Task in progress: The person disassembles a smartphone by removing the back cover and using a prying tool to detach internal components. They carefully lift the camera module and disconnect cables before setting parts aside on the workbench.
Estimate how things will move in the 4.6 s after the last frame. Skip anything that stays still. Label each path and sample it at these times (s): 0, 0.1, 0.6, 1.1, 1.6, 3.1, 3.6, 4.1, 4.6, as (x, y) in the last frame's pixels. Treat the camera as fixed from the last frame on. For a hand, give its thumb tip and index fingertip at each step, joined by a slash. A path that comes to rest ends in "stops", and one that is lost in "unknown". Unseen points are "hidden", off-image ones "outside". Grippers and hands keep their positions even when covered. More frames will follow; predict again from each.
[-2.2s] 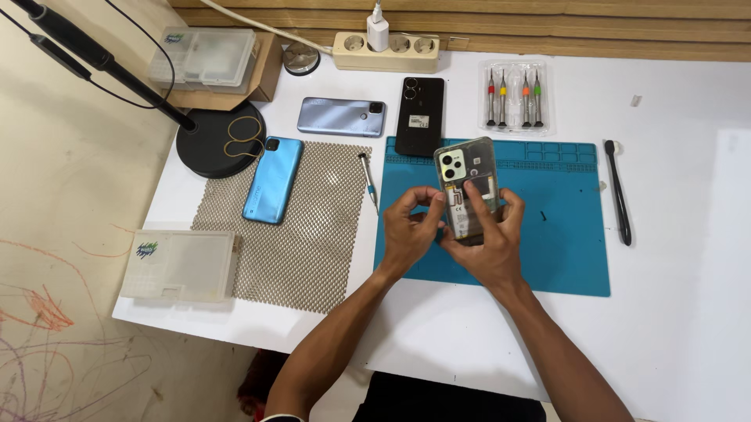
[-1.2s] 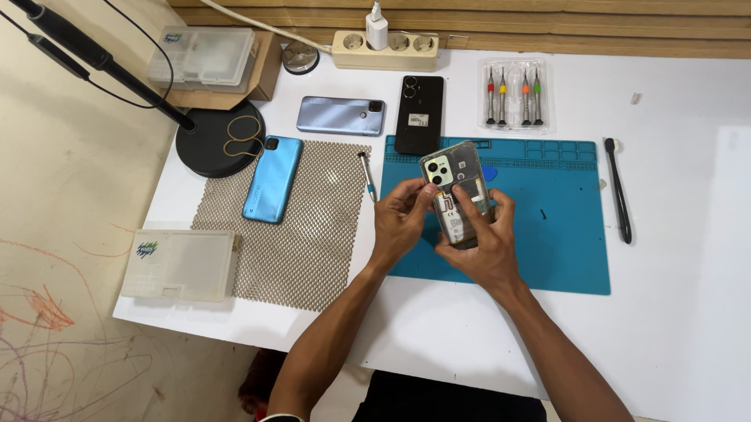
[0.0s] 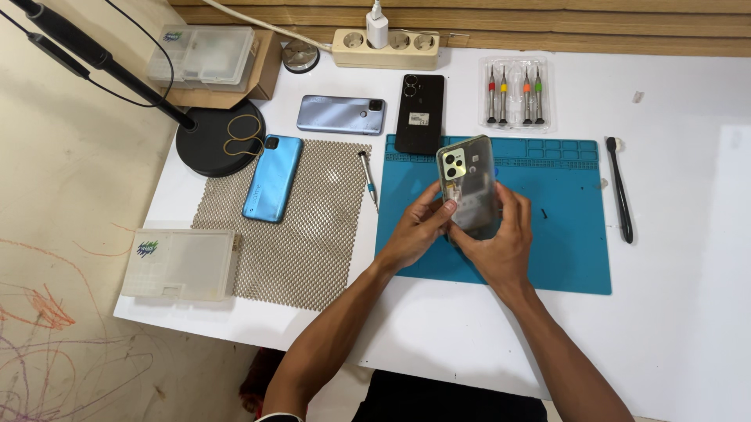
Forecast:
opened smartphone with exposed battery: (467, 189) (464, 189) (453, 187) (456, 192) (457, 193) (474, 217) (474, 218) (466, 218) (475, 217)
translucent phone back cover: (471, 188) (473, 190) (515, 186) (589, 164) (555, 184) (560, 178) stops
yellow-banded precision screwdriver: (503, 96) (503, 96) (503, 96) (503, 96) (503, 96) (503, 96) (500, 92) (533, 117) (519, 171)
left hand: (450, 206)/(457, 179) (448, 202)/(456, 175) (447, 201)/(441, 172) (447, 200)/(443, 177) (446, 202)/(443, 179) (460, 258)/(474, 195) (456, 251)/(474, 191) (455, 241)/(470, 177) (440, 248)/(443, 194)
right hand: (450, 227)/(496, 184) (448, 225)/(497, 192) (515, 193)/(519, 190) (591, 177)/(595, 165) (530, 195)/(542, 180) (505, 107)/(506, 103) (497, 105)/(510, 90) (533, 119)/(533, 112) (530, 164)/(520, 166)

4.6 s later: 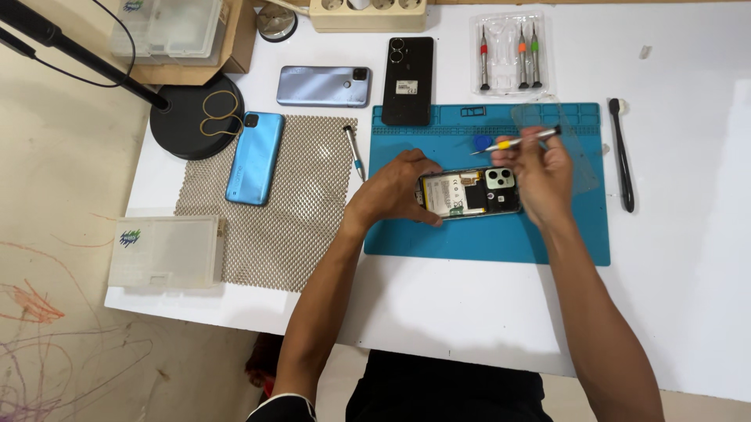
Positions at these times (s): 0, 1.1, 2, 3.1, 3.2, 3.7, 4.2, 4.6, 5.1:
left hand: (436, 227)/(436, 170) (411, 161)/(412, 161) (407, 185)/(411, 180) (416, 181)/(421, 181) (419, 182)/(423, 181) (428, 181)/(427, 182) (429, 181)/(429, 178) (431, 178)/(429, 181) (438, 176)/(435, 179)
right hand: (528, 132)/(517, 135) (456, 192)/(471, 157) (446, 224)/(465, 175) stops

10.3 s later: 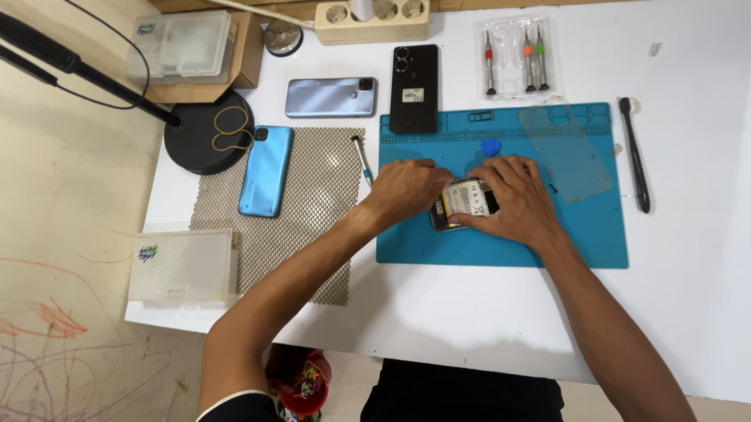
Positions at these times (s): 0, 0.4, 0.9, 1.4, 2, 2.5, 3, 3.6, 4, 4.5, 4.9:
left hand: (442, 182)/(441, 185) (437, 185)/(440, 182) (445, 186)/(451, 182) (447, 186)/(451, 181) (443, 187)/(447, 182) (434, 187)/(435, 186) (454, 183)/(456, 179) (441, 184)/(439, 189) (454, 177)/(453, 185) (441, 180)/(441, 187) (449, 182)/(448, 184)
right hand: (455, 229)/(472, 180) (454, 230)/(473, 180) (456, 231)/(472, 183) (454, 231)/(472, 181) (455, 231)/(473, 181) (455, 231)/(472, 182) (453, 232)/(474, 181) (456, 232)/(473, 182) (455, 232)/(474, 180) (455, 221)/(474, 181) (456, 211)/(471, 183)

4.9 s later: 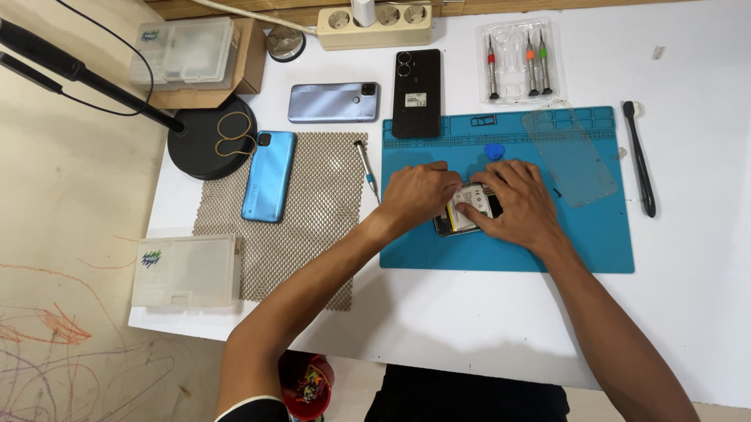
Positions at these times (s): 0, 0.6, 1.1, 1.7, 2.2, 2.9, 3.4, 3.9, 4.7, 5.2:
right hand: (460, 214)/(475, 186) (462, 202)/(469, 185) (470, 182)/(473, 184) (486, 164)/(494, 166) (481, 188)/(479, 182) (477, 195)/(475, 181) stops

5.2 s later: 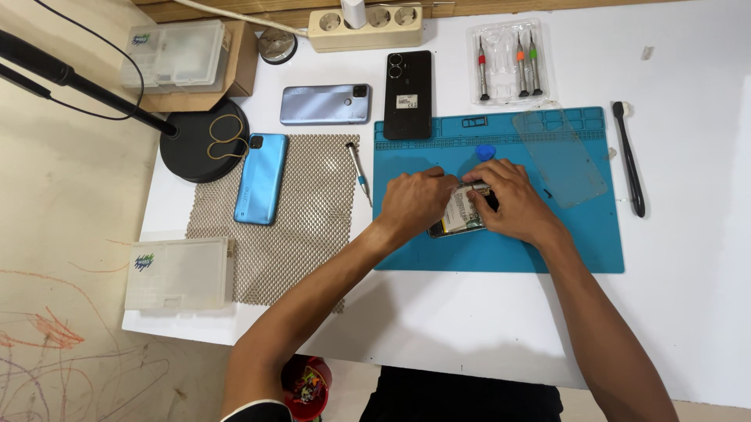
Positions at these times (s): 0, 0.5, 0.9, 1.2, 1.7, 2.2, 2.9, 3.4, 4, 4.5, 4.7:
left hand: (450, 187)/(451, 186) (458, 183)/(456, 186) (448, 188)/(447, 189) (453, 186)/(450, 190) (460, 184)/(457, 188) (457, 187)/(452, 188) (453, 186)/(453, 186) (457, 185)/(457, 183) (433, 192)/(430, 193) (438, 191)/(435, 191) (444, 189)/(441, 189)
right hand: (471, 201)/(467, 184) (470, 200)/(469, 182) (471, 202)/(470, 184) (474, 201)/(469, 184) (472, 200)/(471, 184) (474, 201)/(471, 182) (471, 192)/(470, 180) (469, 187)/(471, 182) (480, 168)/(485, 164) (474, 178)/(470, 162) (468, 181)/(467, 171)

